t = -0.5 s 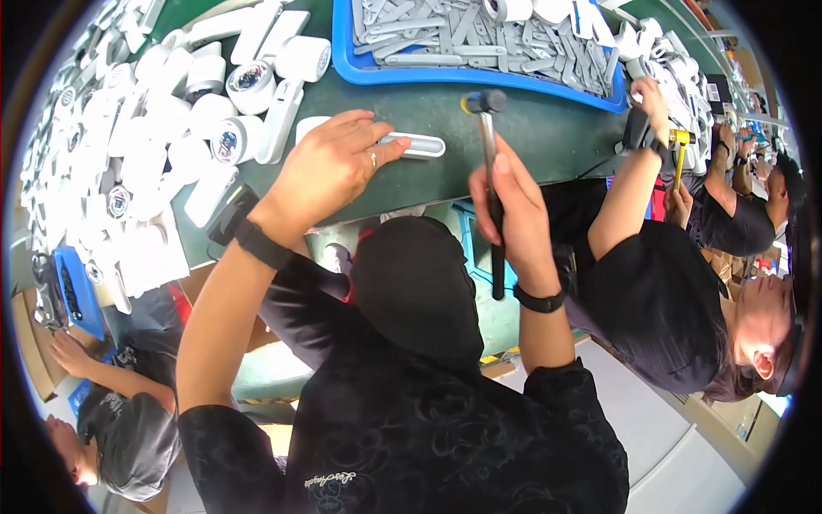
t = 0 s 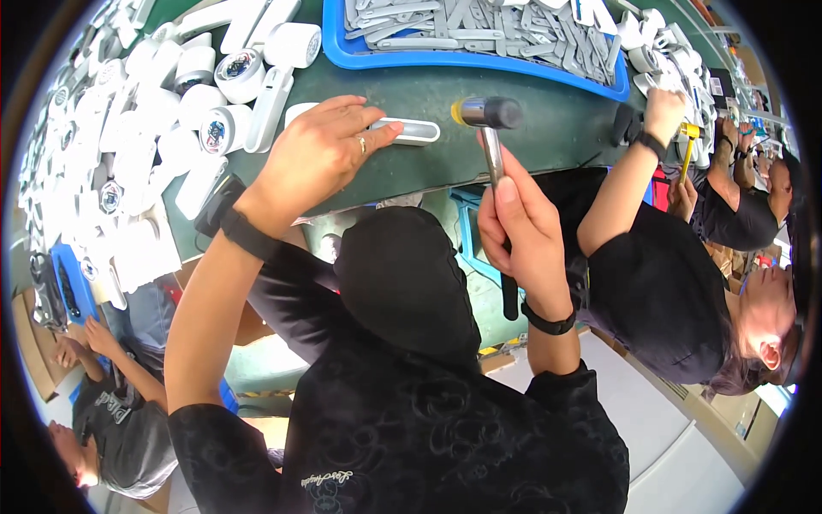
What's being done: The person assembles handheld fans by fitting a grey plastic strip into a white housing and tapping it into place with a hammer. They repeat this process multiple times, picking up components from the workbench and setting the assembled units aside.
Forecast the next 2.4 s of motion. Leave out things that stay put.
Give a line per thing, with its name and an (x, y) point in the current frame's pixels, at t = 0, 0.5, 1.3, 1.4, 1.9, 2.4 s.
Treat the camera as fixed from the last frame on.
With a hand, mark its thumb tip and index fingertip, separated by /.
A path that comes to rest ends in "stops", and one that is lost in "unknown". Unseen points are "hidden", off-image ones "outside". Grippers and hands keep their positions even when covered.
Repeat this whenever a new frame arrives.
small mallet hammer with black grip: (496, 177) (471, 180) (492, 145) (470, 139) (458, 127) (495, 123)
white handheld fan housing: (369, 127) (364, 129) (362, 127) (374, 137) (349, 133) (347, 141)
left hand: (374, 143)/(394, 127) (379, 140)/(391, 55) (369, 142)/(363, 48) (377, 148)/(381, 71) (347, 158)/(344, 99) (341, 10)/outside
right hand: (484, 180)/(467, 148) (464, 179)/(447, 145) (453, 128)/(448, 127) (445, 116)/(439, 117) (425, 134)/(422, 109) (471, 132)/(458, 124)

